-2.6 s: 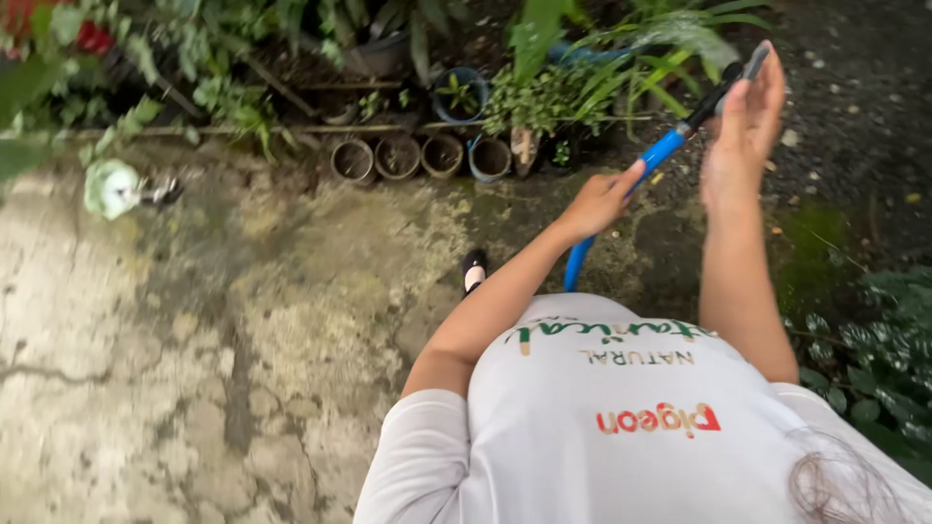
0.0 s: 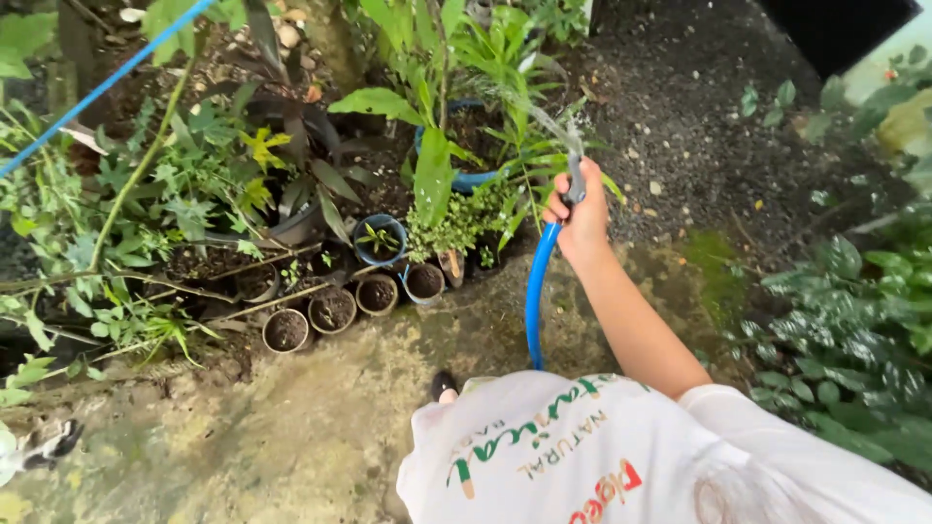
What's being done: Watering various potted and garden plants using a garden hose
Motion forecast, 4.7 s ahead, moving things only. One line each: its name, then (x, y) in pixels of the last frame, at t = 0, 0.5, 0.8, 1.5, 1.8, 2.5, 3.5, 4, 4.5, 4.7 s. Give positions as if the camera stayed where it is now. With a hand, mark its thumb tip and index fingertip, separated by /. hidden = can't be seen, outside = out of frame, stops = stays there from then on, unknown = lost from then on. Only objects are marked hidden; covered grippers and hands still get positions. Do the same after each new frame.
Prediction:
blue garden hose with gray spray nozzle: (543, 253) (530, 252) (536, 235) (582, 276) (626, 216) (666, 237) (704, 263) (717, 238) (710, 179) (699, 158)
right hand: (592, 152)/(567, 184) (568, 147)/(544, 183) (588, 144)/(562, 167) (640, 186)/(618, 210) (738, 106)/(696, 136) (767, 139)/(735, 161) (814, 168)/(781, 193) (836, 135)/(795, 164) (804, 78)/(794, 78) (775, 60)/(772, 56)

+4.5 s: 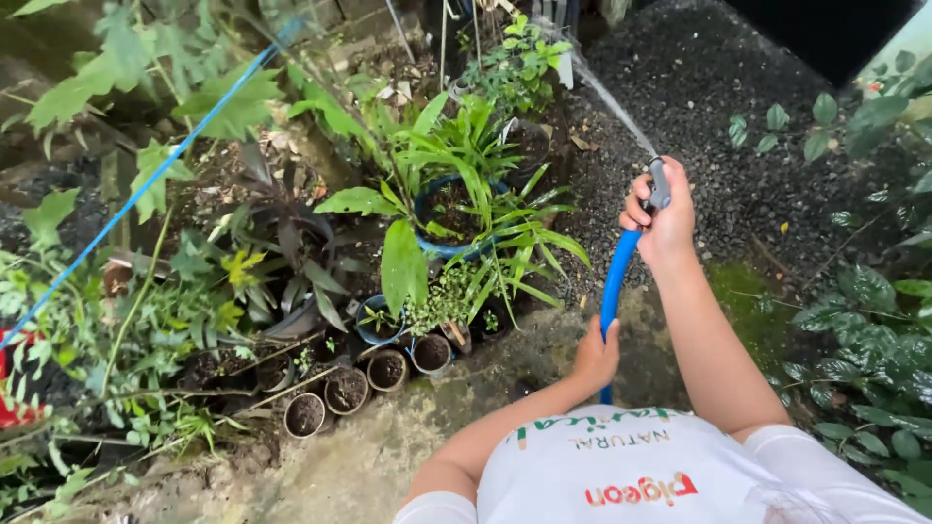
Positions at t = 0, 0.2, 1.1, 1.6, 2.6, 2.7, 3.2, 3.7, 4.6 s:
blue garden hose with gray spray nozzle: (620, 258) (612, 235) (581, 149) (572, 151) (575, 177) (572, 175) (578, 188) (557, 168) (550, 196)
left hand: (616, 321)/(610, 330) (610, 294)/(604, 303) (579, 211)/(579, 231) (569, 212)/(571, 234) (579, 235)/(584, 253) (579, 233)/(583, 251) (583, 242)/(588, 257) (567, 203)/(558, 205) (562, 230)/(563, 243)
right hand: (668, 161)/(659, 162) (648, 142)/(646, 138) (623, 42)/(604, 72) (605, 51)/(594, 70) (589, 88)/(585, 105) (587, 84)/(578, 103) (589, 95)/(580, 116) (577, 94)/(576, 99) (552, 104)/(547, 126)

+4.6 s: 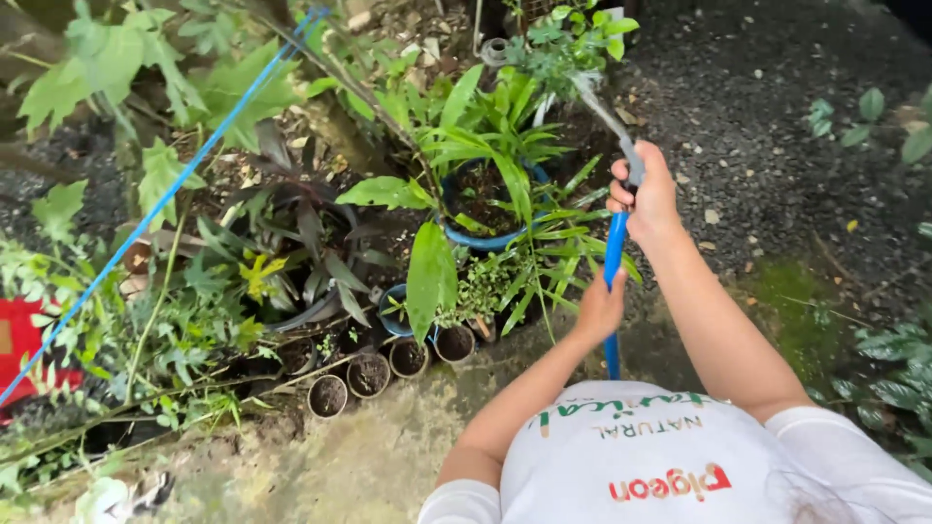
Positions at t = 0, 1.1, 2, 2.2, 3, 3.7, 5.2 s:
blue garden hose with gray spray nozzle: (616, 236) (672, 241) (592, 246) (576, 255) (568, 333) (591, 438) (428, 519)
left hand: (624, 269)/(621, 279) (666, 268)/(657, 279) (601, 267)/(589, 268) (587, 278)/(579, 280) (572, 341)/(599, 375) (591, 443)/(611, 475) outside
right hand: (637, 137)/(626, 163) (759, 152)/(746, 149) (610, 156)/(603, 147) (579, 172)/(572, 166) (545, 268)/(545, 259) (598, 372)/(599, 366) (422, 459)/(416, 472)

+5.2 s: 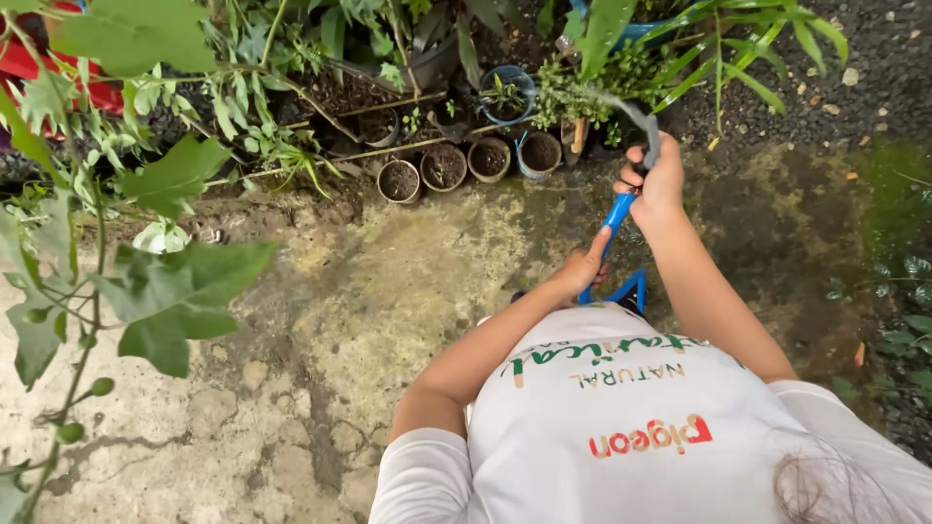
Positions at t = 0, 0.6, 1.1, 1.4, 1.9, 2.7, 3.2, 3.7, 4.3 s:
blue garden hose with gray spray nozzle: (619, 211) (558, 220) (531, 186) (511, 180) (503, 179) (582, 93) (605, 115) (589, 130) (586, 60)
left hand: (612, 228)/(606, 275) (564, 233)/(574, 279) (537, 200)/(555, 241) (515, 191)/(536, 234) (509, 187)/(532, 229) (569, 123)/(576, 159) (587, 152)/(591, 176) (579, 162)/(589, 188) (575, 98)/(584, 138)
right hand: (657, 130)/(641, 147) (556, 139)/(551, 156) (525, 103)/(528, 104) (506, 91)/(504, 87) (488, 91)/(486, 87) outside outside (641, 8)/(637, 4) outside

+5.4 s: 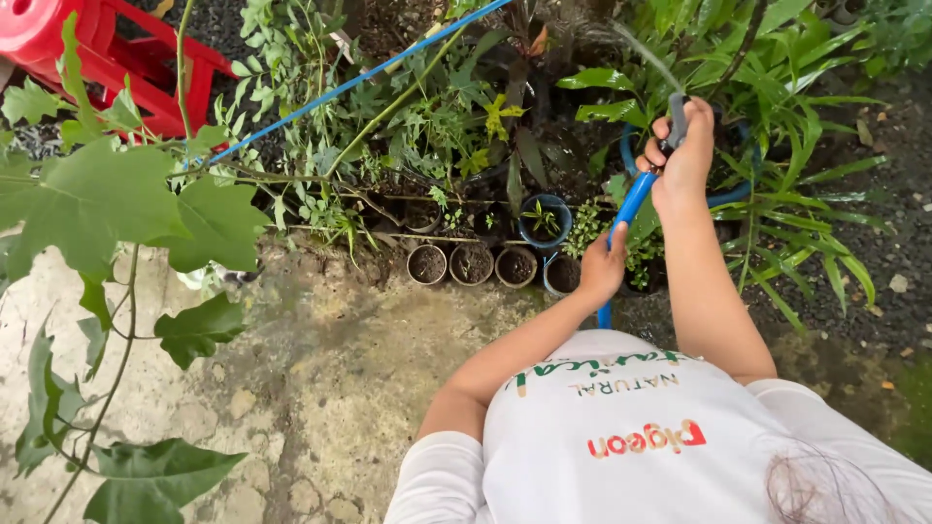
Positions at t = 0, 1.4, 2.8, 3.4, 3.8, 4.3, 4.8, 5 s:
blue garden hose with gray spray nozzle: (635, 198) (679, 206) (601, 176) (604, 168) (588, 139) (542, 106) (546, 111) (554, 112)
left hand: (621, 225)/(624, 254) (660, 235)/(655, 261) (597, 201)/(603, 229) (596, 194)/(600, 226) (580, 166)/(584, 202) (535, 132)/(538, 170) (537, 129)/(528, 166) (545, 132)/(537, 167)
right hand: (687, 107)/(680, 107) (753, 125)/(753, 126) (635, 84)/(629, 82) (644, 75)/(639, 71) (620, 39)/(614, 41) (576, 11)/(571, 12) (593, 32)/(579, 43) (608, 34)/(590, 48)

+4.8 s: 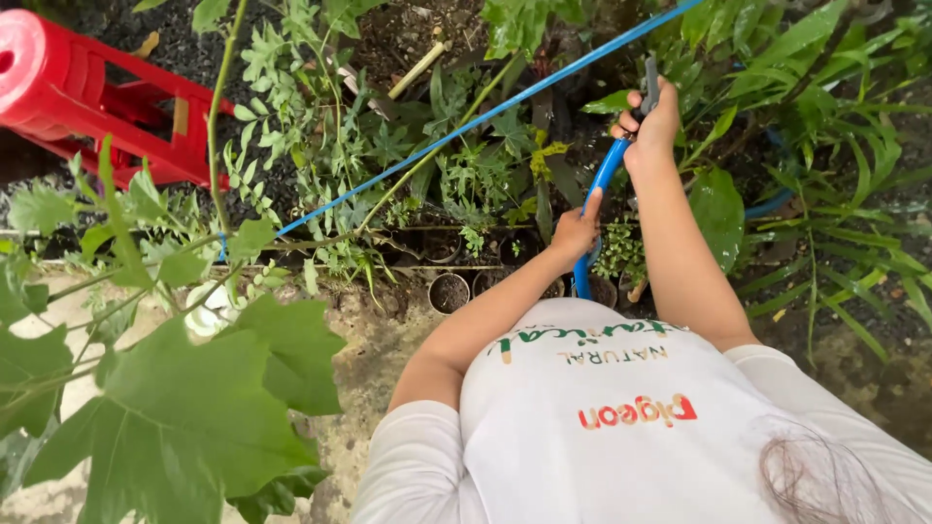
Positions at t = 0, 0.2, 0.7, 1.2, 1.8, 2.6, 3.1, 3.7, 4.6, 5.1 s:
blue garden hose with gray spray nozzle: (609, 166) (617, 166) (652, 178) (667, 179) (663, 174) (656, 169) (653, 170) (658, 178) (687, 252) (708, 255)
left hand: (601, 187)/(591, 225) (608, 189)/(599, 224) (641, 202)/(633, 240) (657, 205)/(651, 241) (651, 200)/(645, 233) (644, 193)/(639, 228) (643, 195)/(635, 230) (643, 203)/(643, 243) (681, 271)/(678, 309) (699, 274)/(692, 311)
right hand: (660, 80)/(644, 93) (677, 81)/(657, 97) (704, 91)/(692, 112) (710, 90)/(701, 99) (708, 85)/(698, 90) (700, 83)/(692, 82) (694, 85)/(686, 84) (707, 89)/(700, 103) (735, 160)/(726, 181) (770, 175)/(768, 179)

